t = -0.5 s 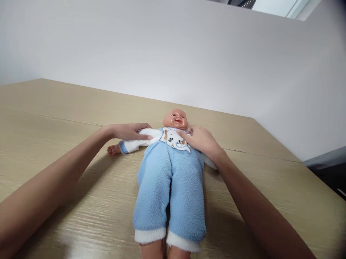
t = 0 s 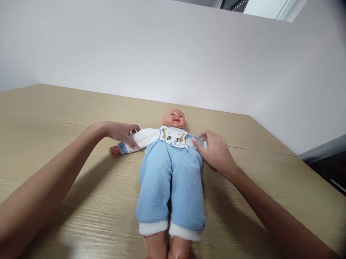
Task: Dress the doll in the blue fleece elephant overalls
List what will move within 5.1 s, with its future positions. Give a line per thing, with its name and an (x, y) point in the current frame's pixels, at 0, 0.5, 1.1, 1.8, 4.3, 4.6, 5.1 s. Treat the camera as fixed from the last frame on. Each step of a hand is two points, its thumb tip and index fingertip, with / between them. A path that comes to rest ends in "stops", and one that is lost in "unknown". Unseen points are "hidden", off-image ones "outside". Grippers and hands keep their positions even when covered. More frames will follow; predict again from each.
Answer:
blue fleece elephant overalls: (171, 176) (170, 178) (170, 180) (171, 181) (168, 183) stops
left hand: (138, 149)/(140, 134) (195, 142)/(192, 132) (202, 141)/(201, 141) (194, 137)/(198, 133) (187, 135)/(189, 133) (190, 135)/(188, 134) (189, 134)/(185, 131)
right hand: (194, 140)/(200, 139) (219, 167)/(221, 159) (210, 135)/(217, 130) (196, 145)/(192, 145) (211, 155)/(207, 151) (223, 156)/(221, 157) (223, 157)/(228, 149)

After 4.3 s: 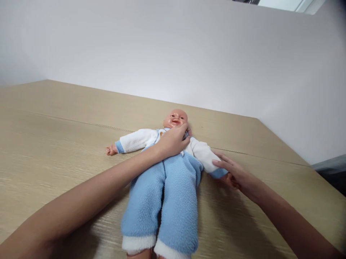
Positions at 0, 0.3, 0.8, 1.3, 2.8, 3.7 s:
blue fleece elephant overalls: (164, 187) (164, 187) (164, 188) (164, 188) (165, 189) (157, 186)
left hand: (188, 137)/(190, 135) (190, 137)/(189, 136) (189, 136)/(185, 133) (203, 153)/(196, 151) (203, 163)/(206, 145) (181, 123)/(180, 121)
right hand: (212, 160)/(208, 155) (225, 162)/(224, 163) (225, 163)/(231, 155) (199, 159)/(200, 161) (222, 169)/(226, 154) (185, 144)/(179, 142)

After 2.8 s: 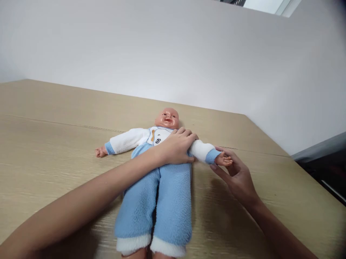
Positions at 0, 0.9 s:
baby doll in white top: (161, 163) (154, 160)
blue fleece elephant overalls: (158, 187) (149, 185)
left hand: (194, 159)/(197, 142) (171, 121)/(170, 118)
right hand: (212, 163)/(215, 149) (176, 141)/(171, 140)

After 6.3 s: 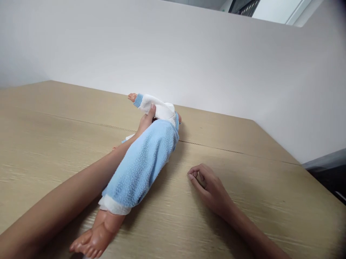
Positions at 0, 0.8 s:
baby doll in white top: (149, 151) (163, 157)
blue fleece elephant overalls: (143, 161) (159, 172)
left hand: (156, 101)/(163, 111) (182, 113)/(180, 118)
right hand: (192, 175)/(191, 178) (197, 177)/(203, 181)

